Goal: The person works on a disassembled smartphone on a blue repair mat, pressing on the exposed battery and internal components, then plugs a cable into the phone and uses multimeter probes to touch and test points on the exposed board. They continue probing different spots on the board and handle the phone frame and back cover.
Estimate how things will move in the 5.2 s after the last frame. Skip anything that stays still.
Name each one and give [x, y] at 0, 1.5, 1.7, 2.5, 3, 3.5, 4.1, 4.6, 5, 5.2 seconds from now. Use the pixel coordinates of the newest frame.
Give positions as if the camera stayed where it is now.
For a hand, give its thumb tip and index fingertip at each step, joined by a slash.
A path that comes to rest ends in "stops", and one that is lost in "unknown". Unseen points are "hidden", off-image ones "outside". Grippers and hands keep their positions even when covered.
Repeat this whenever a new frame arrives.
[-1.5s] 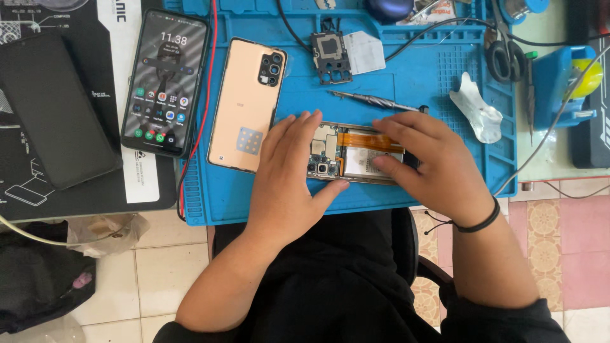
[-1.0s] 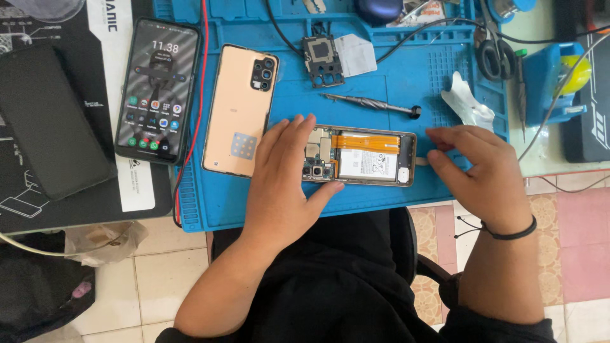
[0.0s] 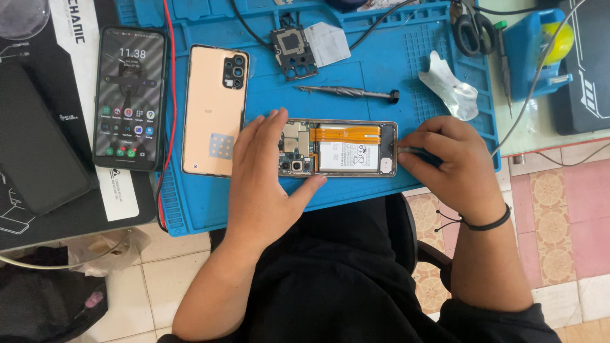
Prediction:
gray charging cable: [534, 84] [530, 87] [520, 112] [540, 82] [536, 80] [539, 81] [536, 80] stops
left hand: [321, 177]/[283, 114] [343, 186]/[311, 133] [330, 188]/[302, 132] [312, 167]/[290, 118] [310, 166]/[291, 124] [311, 170]/[293, 128] [317, 170]/[298, 126] [315, 168]/[296, 124] stops
right hand: [403, 159]/[407, 144] [400, 156]/[403, 143] [390, 162]/[394, 157] [384, 152]/[388, 139] [387, 150]/[386, 140] [382, 154]/[387, 146] [372, 174]/[377, 118] [384, 161]/[376, 119] stops

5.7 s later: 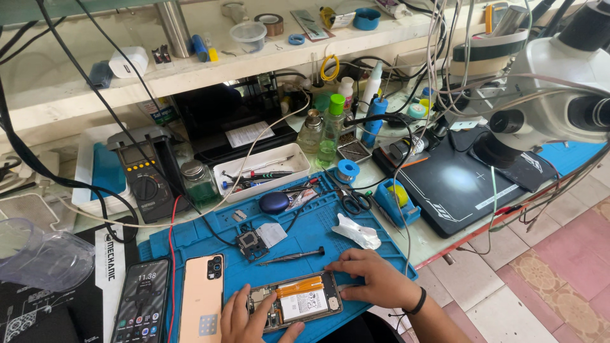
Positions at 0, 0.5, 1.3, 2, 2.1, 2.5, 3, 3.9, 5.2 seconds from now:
left hand: [297, 327]/[272, 294] [297, 329]/[272, 293] [296, 327]/[270, 292] [297, 329]/[275, 293] [296, 329]/[274, 294] [296, 328]/[273, 296] [299, 328]/[275, 293] [306, 332]/[260, 289] [305, 330]/[238, 283]
right hand: [344, 300]/[326, 269] [343, 296]/[324, 267] [342, 294]/[325, 266] [343, 295]/[324, 266] [343, 295]/[324, 267] [344, 295]/[325, 266] [345, 297]/[326, 268] [357, 294]/[352, 284] [365, 267]/[361, 259]

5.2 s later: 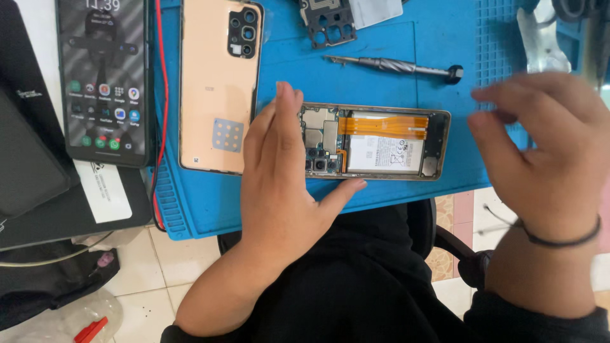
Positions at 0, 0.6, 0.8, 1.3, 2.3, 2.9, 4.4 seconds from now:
red multimeter probe: hidden hidden hidden hidden [223, 274] [235, 264] [236, 278]
left hand: [359, 181]/[280, 90] [362, 180]/[291, 93] [358, 187]/[286, 101] [193, 255]/[176, 254] [219, 308]/[225, 287] [229, 336]/[241, 312] [187, 337]/[216, 310]
right hand: [485, 126]/[491, 114] [453, 82]/[451, 69] [455, 83]/[453, 70] [467, 90]/[463, 73] [455, 87]/[460, 70] [373, 191]/[384, 102] [380, 185]/[383, 103]

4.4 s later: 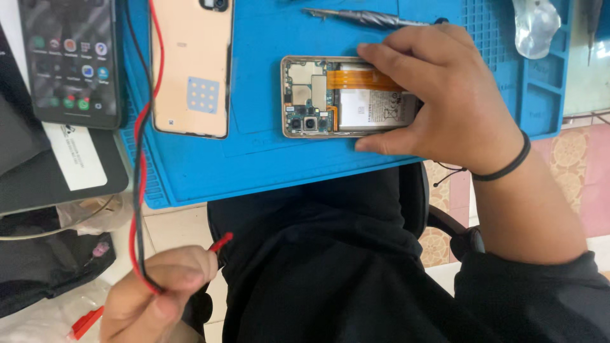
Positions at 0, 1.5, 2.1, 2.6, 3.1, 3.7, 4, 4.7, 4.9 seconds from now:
red multimeter probe: [217, 246] [303, 226] [306, 232] [314, 281] [302, 255] [246, 201] [240, 196] [262, 216] [276, 241]
black multimeter probe: hidden [309, 230] [314, 235] [325, 281] [312, 261] [247, 205] [244, 199] [268, 228] [291, 250]
left hand: [166, 302]/[197, 277] [253, 289]/[267, 299] [272, 277]/[293, 276] [308, 286]/[327, 259] [307, 285]/[311, 258] [243, 218]/[243, 197] [240, 213]/[241, 192] [280, 251]/[278, 220] [300, 276]/[296, 240]
right hand: [363, 150]/[362, 58] [294, 230]/[284, 213] [296, 242]/[294, 230] [318, 277]/[308, 256] [338, 279]/[320, 227] [324, 67]/[325, 29] [354, 124]/[365, 93] [335, 248]/[322, 199] [336, 257]/[324, 200]

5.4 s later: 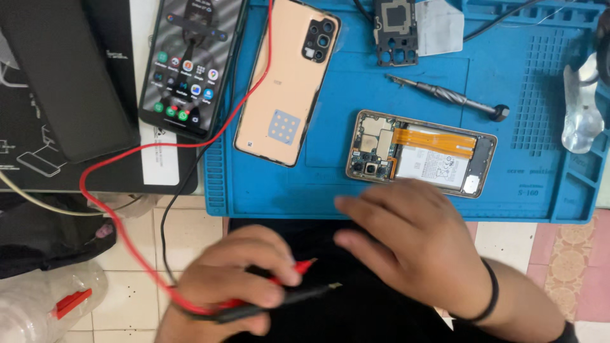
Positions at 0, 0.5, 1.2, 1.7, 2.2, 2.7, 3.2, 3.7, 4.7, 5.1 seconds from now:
peach phone back cover: [286, 84] [292, 63] [296, 77] [444, 83] [416, 140] [409, 147] [433, 42] [330, 18] [327, 38] [327, 38]
red multimeter probe: [267, 284] [161, 260] [161, 264] [191, 269] [197, 269] [194, 266] [199, 271] [224, 339] [236, 215] [301, 141]
black multimeter probe: [272, 303] [129, 279] [136, 280] [168, 287] [168, 290] [167, 285] [173, 289] outside [468, 297] [473, 236]
left hand: [274, 335]/[282, 298] [109, 309]/[118, 266] [124, 310]/[131, 272] [145, 298]/[157, 270] [153, 306]/[165, 273] [152, 292]/[161, 263] [139, 312]/[144, 280] outside [255, 214]/[232, 200] [332, 160]/[290, 140]
right hand: [335, 240]/[337, 200] [256, 161]/[224, 132] [271, 165]/[263, 146] [527, 144]/[576, 103] [541, 213]/[572, 191] [530, 229]/[563, 206] [446, 125]/[453, 122] [289, 138]/[290, 117] [454, 228]/[483, 207] [440, 195]/[454, 183]

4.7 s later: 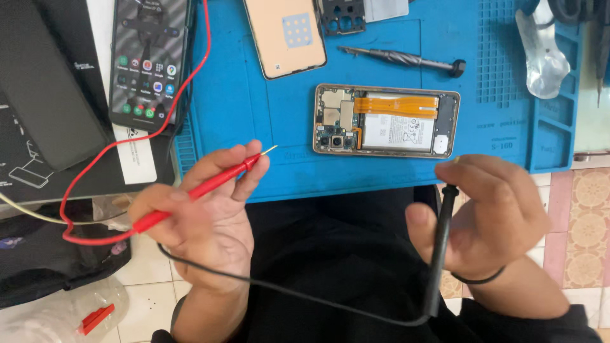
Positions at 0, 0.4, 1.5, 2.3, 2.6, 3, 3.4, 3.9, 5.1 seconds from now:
red multimeter probe: [200, 191] [263, 118] [292, 123] [292, 122] [265, 122] [299, 133] [302, 138] [299, 143] [292, 137]
black multimeter probe: [440, 248] [443, 190] [431, 155] [439, 170] [486, 145] [462, 153] [458, 158] [452, 162] [424, 160]
left hand: [218, 188]/[195, 177] [298, 135]/[250, 117] [329, 121]/[293, 98] [324, 120]/[289, 97] [320, 130]/[272, 94] [342, 150]/[295, 112] [345, 153]/[307, 113] [341, 164]/[297, 125] [328, 134]/[296, 110]
right hand: [421, 183]/[445, 158] [407, 154]/[420, 142] [372, 128]/[394, 120] [389, 147]/[407, 140] [453, 134]/[465, 127] [463, 151]/[445, 149] [446, 161]/[435, 157] [425, 172]/[429, 153] [373, 138]/[399, 127]

